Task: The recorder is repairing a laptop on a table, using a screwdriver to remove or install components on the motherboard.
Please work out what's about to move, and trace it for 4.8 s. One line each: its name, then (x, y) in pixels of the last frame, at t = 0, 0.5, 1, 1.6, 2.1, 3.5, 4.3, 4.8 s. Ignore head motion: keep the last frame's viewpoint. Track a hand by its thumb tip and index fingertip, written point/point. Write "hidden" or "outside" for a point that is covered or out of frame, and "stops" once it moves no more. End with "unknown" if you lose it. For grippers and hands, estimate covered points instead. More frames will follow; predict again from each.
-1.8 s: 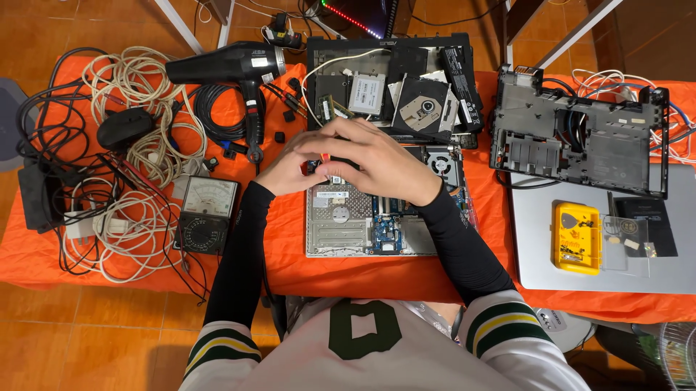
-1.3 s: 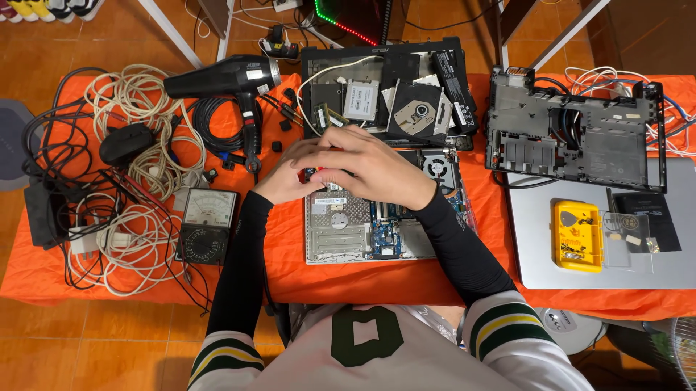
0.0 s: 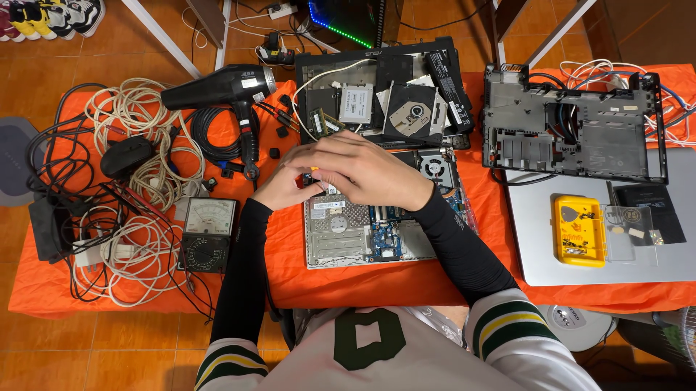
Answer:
yellow-handled screwdriver: (314, 169) (313, 169) (312, 170) (315, 165) (314, 161) (365, 132) outside outside
left hand: (324, 186)/(323, 153) (324, 189)/(324, 173) (324, 191)/(320, 178) (321, 195)/(321, 182) (323, 197)/(322, 190) (324, 196)/(325, 190) (341, 188)/(342, 183) (338, 188)/(340, 182)
right hand: (318, 177)/(296, 163) (315, 179)/(293, 162) (313, 181)/(291, 162) (310, 185)/(293, 158) (308, 169)/(291, 147) (377, 124)/(376, 119) outside outside

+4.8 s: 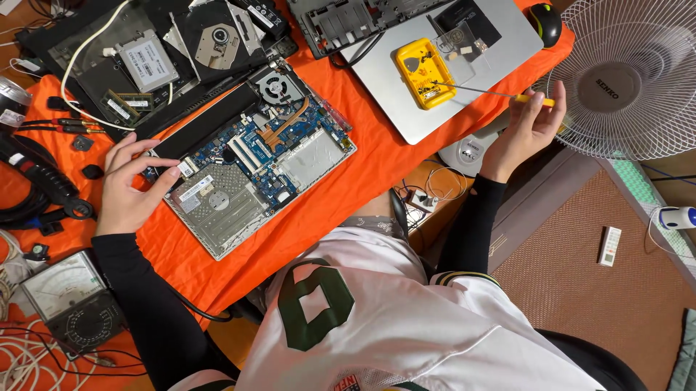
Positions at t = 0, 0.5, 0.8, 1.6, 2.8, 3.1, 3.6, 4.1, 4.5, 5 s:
yellow-handled screwdriver: (513, 97) (503, 95) (503, 94) (486, 88) (347, 126) (341, 137) stops
small wireless card with white label: (187, 167) (187, 167) (187, 167) (187, 167) (187, 167) (182, 160) (172, 149) (163, 133) (170, 138) (178, 140)
left hand: (175, 173)/(174, 165) (176, 175)/(174, 166) (177, 175)/(175, 166) (174, 186)/(166, 173) (181, 178)/(165, 171) (178, 179)/(163, 169) (172, 169)/(156, 156) (166, 149)/(138, 136) (169, 146)/(144, 135) (161, 150)/(143, 122)
right hand: (540, 95)/(561, 84) (531, 97)/(541, 87) (530, 97)/(540, 88) (510, 91)/(522, 82) (348, 133)/(343, 127) (317, 133)/(317, 116) (312, 133)/(310, 112) (206, 140)/(196, 125) (165, 141)/(166, 134) (169, 138)/(173, 134)

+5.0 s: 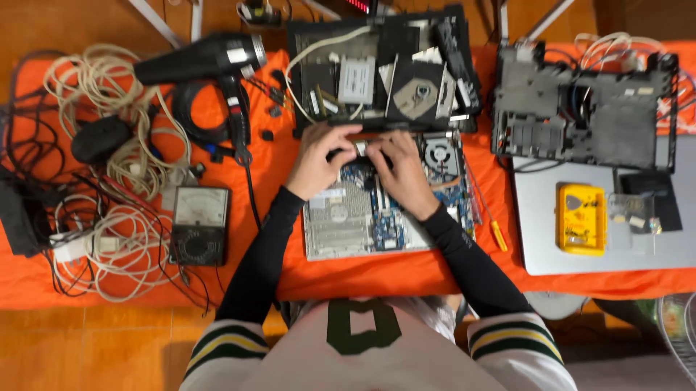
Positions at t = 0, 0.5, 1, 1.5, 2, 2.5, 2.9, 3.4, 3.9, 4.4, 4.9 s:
small wireless card with white label: (361, 148) (360, 148) (361, 147) (360, 145) (355, 141) (356, 142) (357, 143) (355, 142) (350, 136) (345, 142) (350, 142)
left hand: (354, 153)/(359, 128) (348, 153)/(351, 149) (349, 151)/(351, 147) (350, 149)/(350, 142) (352, 149)/(347, 146) (350, 151)/(347, 147) (346, 153)/(346, 151) (349, 157)/(346, 152) (349, 156)/(346, 148) (343, 160)/(344, 157) (335, 155)/(333, 151)
right hand: (369, 151)/(371, 147) (368, 150)/(372, 148) (371, 149)/(373, 145) (372, 149)/(375, 148) (369, 151)/(369, 144) (365, 153)/(367, 145) (366, 153)/(370, 149) (367, 153)/(369, 149) (372, 149)/(368, 135) (363, 174)/(350, 152) (361, 171)/(355, 153)

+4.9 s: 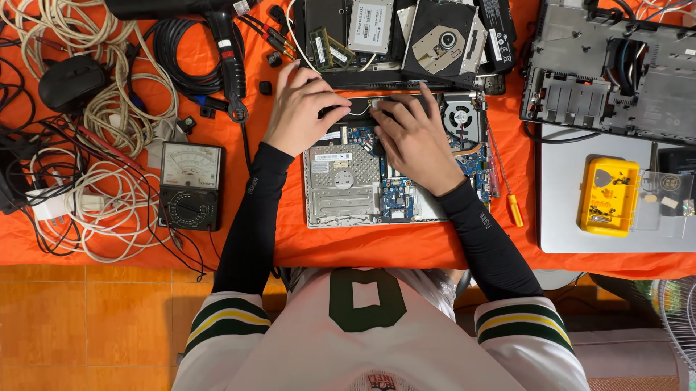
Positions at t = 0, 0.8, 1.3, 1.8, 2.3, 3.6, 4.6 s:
left hand: (348, 110)/(344, 105) (352, 124)/(348, 114) (350, 124)/(350, 115) (366, 149)/(366, 126) (363, 150)/(362, 132) (364, 167)/(369, 127) (363, 167)/(369, 125)
right hand: (377, 132)/(372, 110) (374, 135)/(368, 116) (424, 113)/(413, 104) (485, 110)/(482, 101) (487, 111)/(486, 104) (424, 131)/(424, 117) (438, 126)/(430, 117)

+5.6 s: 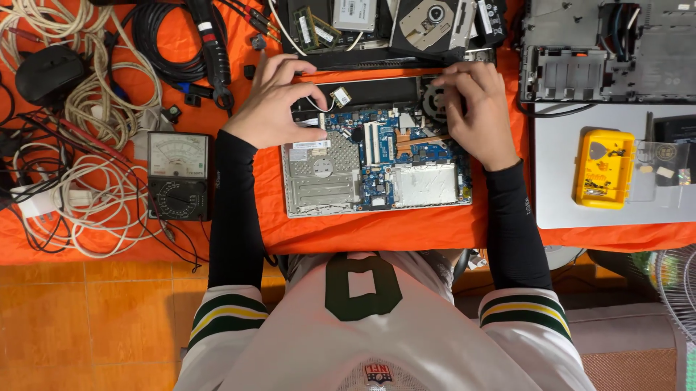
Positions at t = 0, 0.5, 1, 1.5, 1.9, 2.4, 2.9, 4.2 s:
yellow-handled screwdriver: hidden hidden hidden (514, 164) (583, 126) (405, 36) (394, 43) (366, 53)
left hand: (321, 137)/(316, 111) (319, 132)/(317, 105) (332, 144)/(336, 108) (342, 121)/(343, 70) (345, 135)/(349, 103) (339, 129)/(337, 103) (337, 129)/(339, 105) (333, 136)/(336, 114)
right hand: (450, 97)/(436, 88) (463, 82)/(454, 74) (480, 85)/(471, 79) (514, 187)/(532, 175) (607, 113)/(617, 124) (414, 23)/outside (393, 27)/outside (366, 39)/(367, 27)

